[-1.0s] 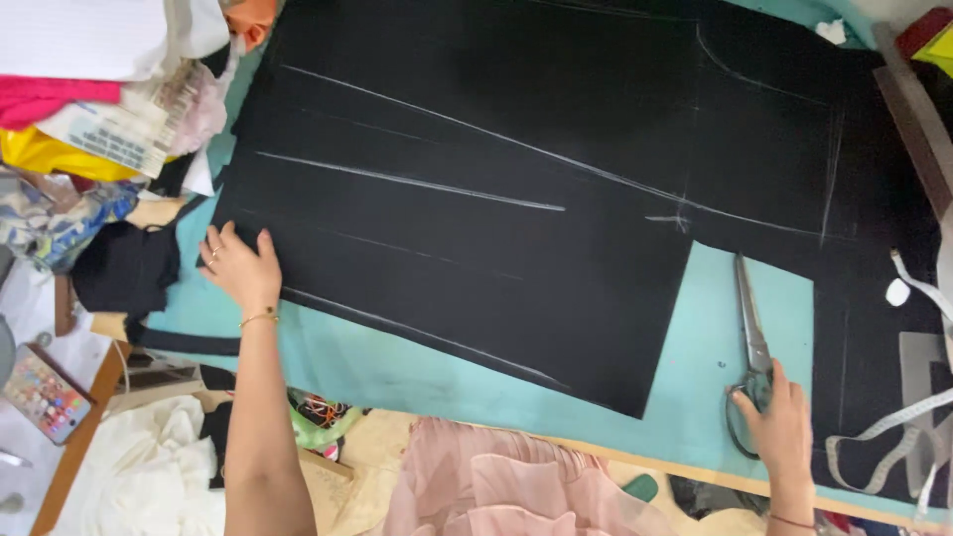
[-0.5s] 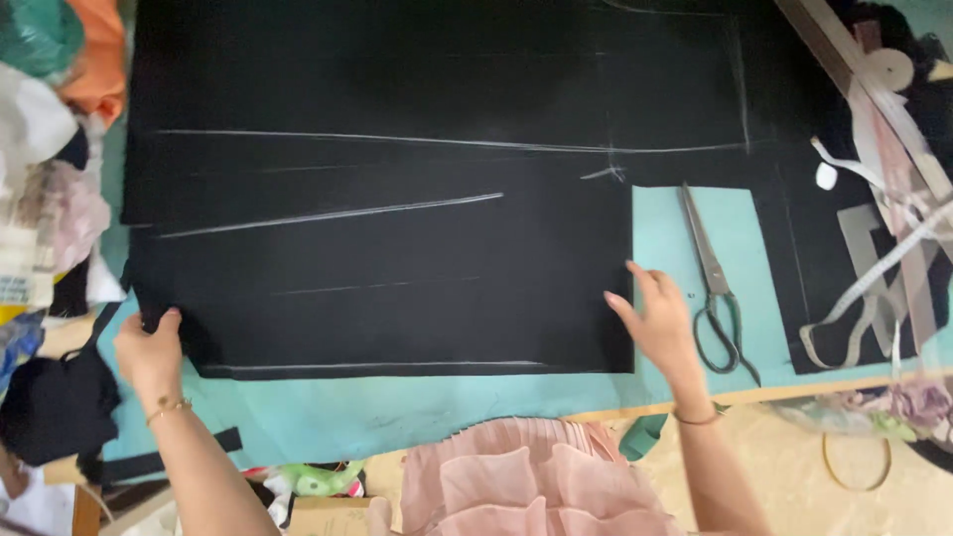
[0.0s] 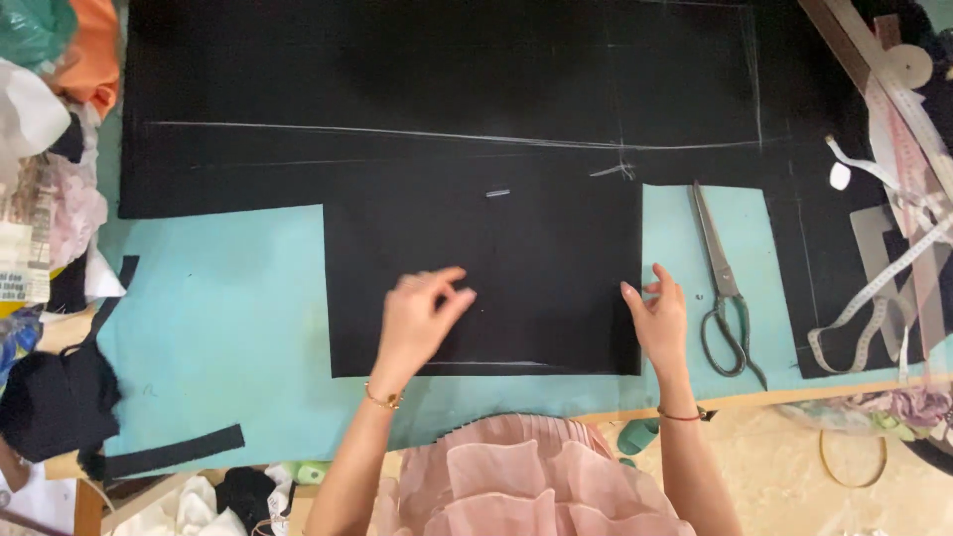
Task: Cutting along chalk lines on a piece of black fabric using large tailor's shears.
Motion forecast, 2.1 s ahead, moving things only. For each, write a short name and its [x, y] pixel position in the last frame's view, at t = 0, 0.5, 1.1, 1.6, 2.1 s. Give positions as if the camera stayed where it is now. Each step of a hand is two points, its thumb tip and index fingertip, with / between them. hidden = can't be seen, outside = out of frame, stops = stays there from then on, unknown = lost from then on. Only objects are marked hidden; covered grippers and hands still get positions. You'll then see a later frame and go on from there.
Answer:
cut black fabric panel: [484, 275] [448, 272] [451, 279] stops
left hand: [462, 293]/[450, 271] [364, 284]/[331, 273] [404, 238]/[394, 224] [413, 220]/[406, 211] [385, 289]/[361, 275]
right hand: [623, 289]/[655, 266] [498, 289]/[507, 249] [537, 278]/[558, 245] [540, 272]/[567, 240] [543, 297]/[569, 261]

